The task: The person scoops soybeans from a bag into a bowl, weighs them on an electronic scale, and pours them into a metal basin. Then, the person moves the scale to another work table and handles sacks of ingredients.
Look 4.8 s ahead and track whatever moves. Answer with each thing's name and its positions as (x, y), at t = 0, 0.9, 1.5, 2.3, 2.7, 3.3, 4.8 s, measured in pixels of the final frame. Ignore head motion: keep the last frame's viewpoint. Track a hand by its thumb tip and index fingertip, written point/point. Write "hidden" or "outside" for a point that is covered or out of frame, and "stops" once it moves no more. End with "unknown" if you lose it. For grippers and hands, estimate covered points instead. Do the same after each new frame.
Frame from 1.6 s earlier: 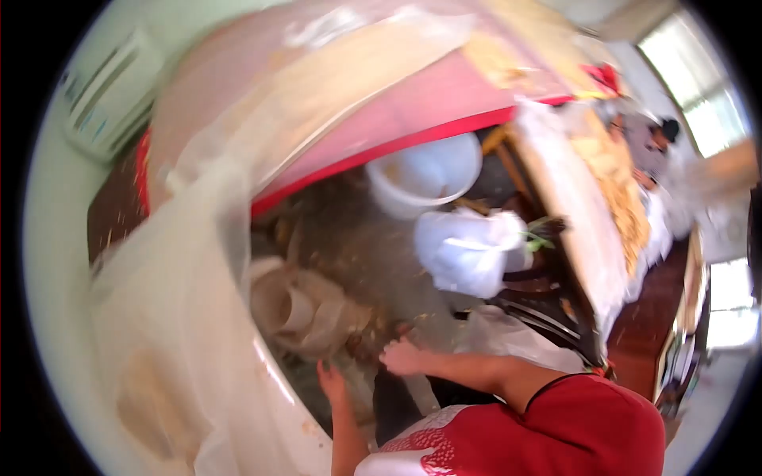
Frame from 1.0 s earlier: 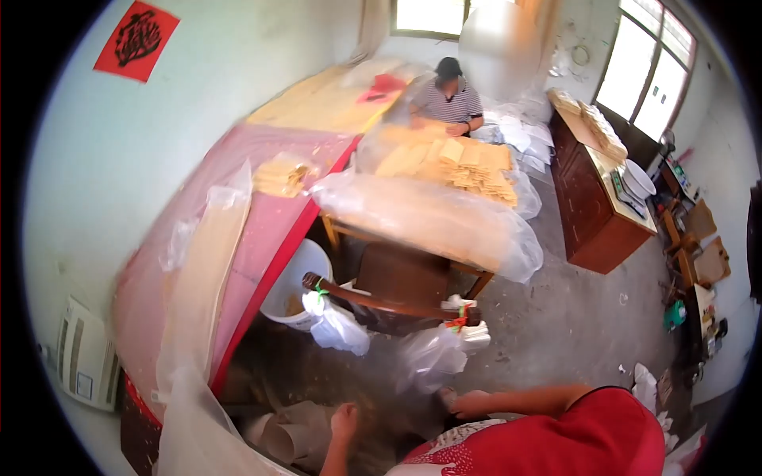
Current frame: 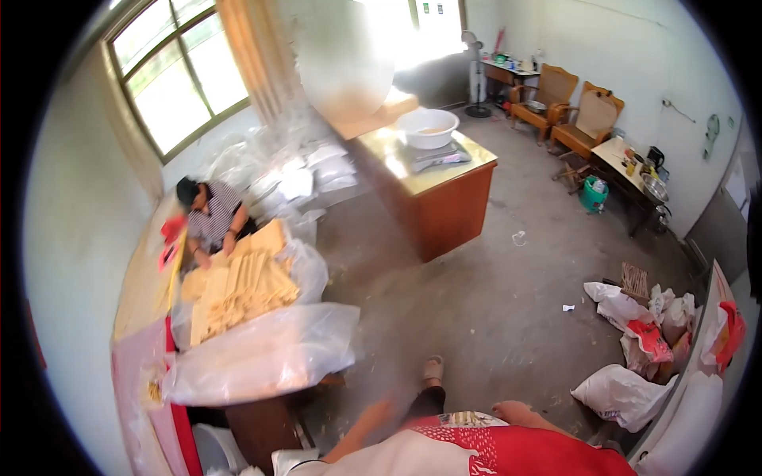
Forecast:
white plastic bowl: (427, 127) (424, 129) (420, 129) (628, 167) (655, 168) (667, 169) (640, 168)
left hand: (396, 408)/(394, 402) (441, 144)/(440, 148) (439, 139)/(438, 141) (611, 173)/(611, 176) (640, 172)/(639, 176) (599, 161)/(597, 164) (620, 190)/(616, 191)
right hand: (497, 416)/(497, 411) (570, 284)/(570, 287) (582, 236)/(581, 239) (640, 179)/(636, 185) (661, 182)/(661, 185) (673, 182)/(676, 179) (651, 180)/(647, 183)

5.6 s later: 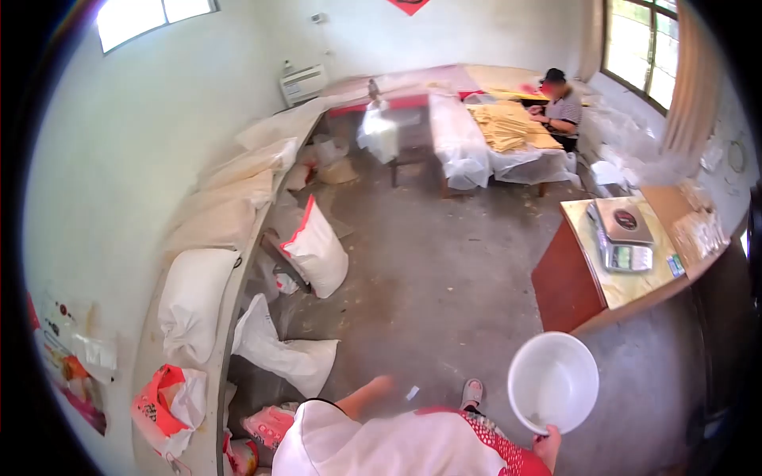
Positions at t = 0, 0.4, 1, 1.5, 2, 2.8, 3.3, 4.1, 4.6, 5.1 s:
white plastic bowl: (552, 383) (472, 305) (394, 220) (365, 160) (335, 157) (324, 121) hidden hidden hidden hidden
left hand: (401, 393)/(398, 388) (397, 332)/(393, 326) (359, 222)/(358, 229) (358, 173)/(358, 172) (331, 164)/(330, 167) (329, 129)/(326, 133) (340, 81)/(339, 81) unknown
right hand: (549, 427)/(548, 425) (508, 321)/(511, 319) (422, 230)/(421, 236) (389, 164)/(390, 167) (390, 145)/(390, 147) (391, 148)/(394, 152) (377, 138)/(380, 141) (404, 71)/(416, 69) (397, 56)/(409, 55) (401, 82)/(411, 82)

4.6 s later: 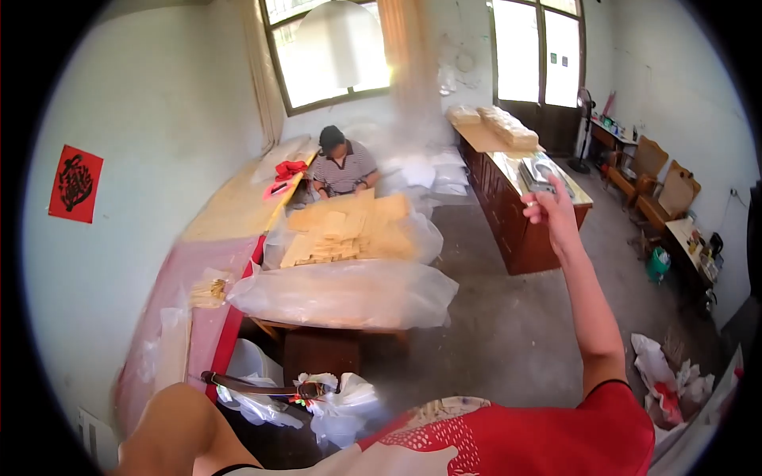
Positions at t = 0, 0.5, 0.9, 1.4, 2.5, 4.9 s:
right hand: (541, 193)/(545, 177) (478, 262)/(480, 246) (531, 305)/(536, 289) (617, 340)/(622, 326) (677, 329)/(678, 330) (714, 317)/(712, 319)

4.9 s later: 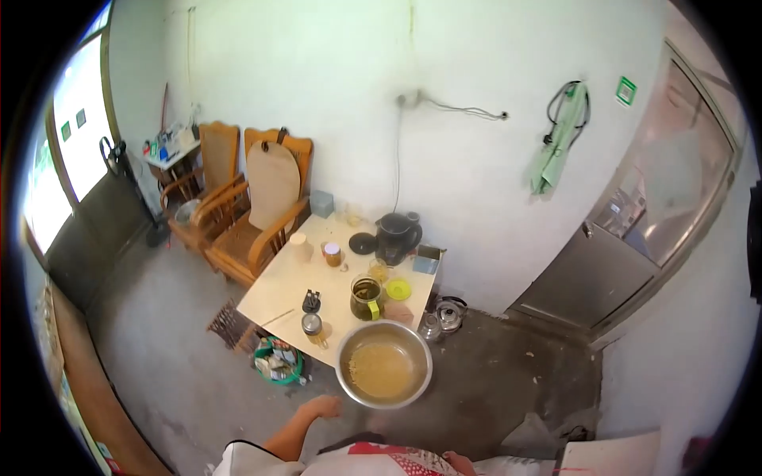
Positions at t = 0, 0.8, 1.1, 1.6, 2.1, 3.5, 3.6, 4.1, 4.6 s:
pinkish-brown rag: (398, 313) (398, 313) (398, 313) (398, 313) hidden (390, 306) (389, 305) (387, 294) (394, 285)
left hand: (342, 411)/(342, 399) (339, 427)/(332, 428) (379, 429)/(369, 431) (381, 467)/(376, 472) (403, 444)/(397, 450) (398, 396)/(378, 397) (404, 401)/(385, 402) (391, 396)/(373, 398) (394, 407)/(380, 412)
right hand: (445, 453)/(441, 451) (443, 343)/(439, 341) (401, 316)/(401, 308) (367, 309)/(374, 306) (373, 309)/(377, 307) (413, 322)/(406, 323) (415, 325)/(405, 325) (408, 301)/(407, 299) (409, 317)/(406, 314)

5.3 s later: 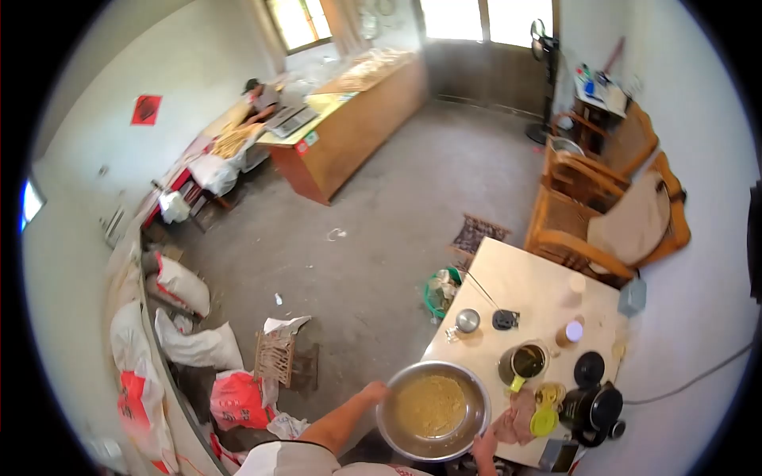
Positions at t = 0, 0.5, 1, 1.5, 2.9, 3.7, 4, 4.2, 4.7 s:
large metal basin: (433, 411) (458, 420) (465, 423) (465, 419) hidden hidden hidden hidden (465, 437)
left hand: (392, 395)/(388, 396) (419, 408)/(415, 403) (428, 413)/(423, 406) (399, 354)/(395, 333) (251, 394)/(251, 393) (237, 312)/(239, 315) (225, 270)/(225, 272) (218, 246)/(218, 247) (207, 267)/(208, 271)
right hand: (478, 435)/(483, 430) (495, 435)/(502, 431) (506, 437)/(511, 432) (513, 432)/(520, 427) (327, 265)/(333, 254) (277, 223)/(282, 219) (302, 210)/(301, 206) (297, 201)/(300, 202) (263, 190)/(265, 191)

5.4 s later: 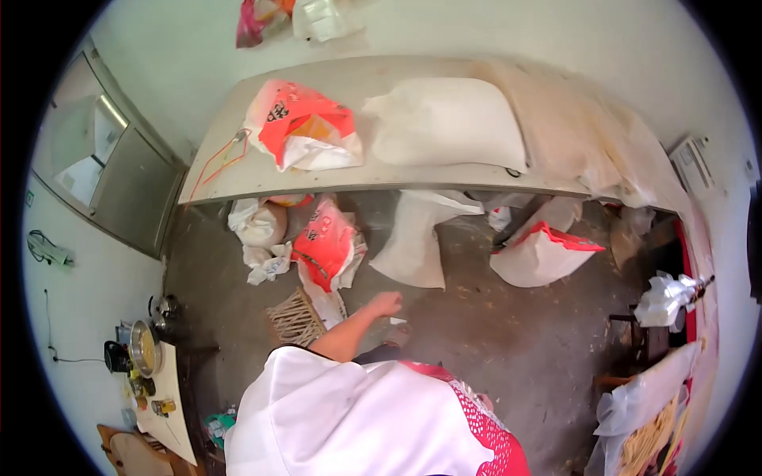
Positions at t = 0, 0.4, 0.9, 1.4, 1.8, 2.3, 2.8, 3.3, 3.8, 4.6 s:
white woven sack: (417, 238) (417, 238) (417, 238) (417, 238) (417, 238) (428, 238) (420, 241) (420, 267) (415, 272) (418, 261)
left hand: (397, 307)/(399, 299) (346, 297)/(344, 291) (356, 296)/(355, 293) (370, 284)/(367, 283) (365, 225)/(364, 222) (384, 224)/(384, 222) (420, 233)/(403, 211) (397, 242)/(397, 238) (391, 244)/(387, 245) (396, 245)/(396, 248)
right hand: (472, 400)/(477, 394) (480, 338)/(482, 333) (472, 298)/(473, 293) (481, 303)/(483, 300) (449, 250)/(450, 257) (428, 248)/(430, 251) (410, 295)/(411, 293) (447, 320)/(447, 323) (432, 310)/(431, 314) (441, 338)/(440, 339)

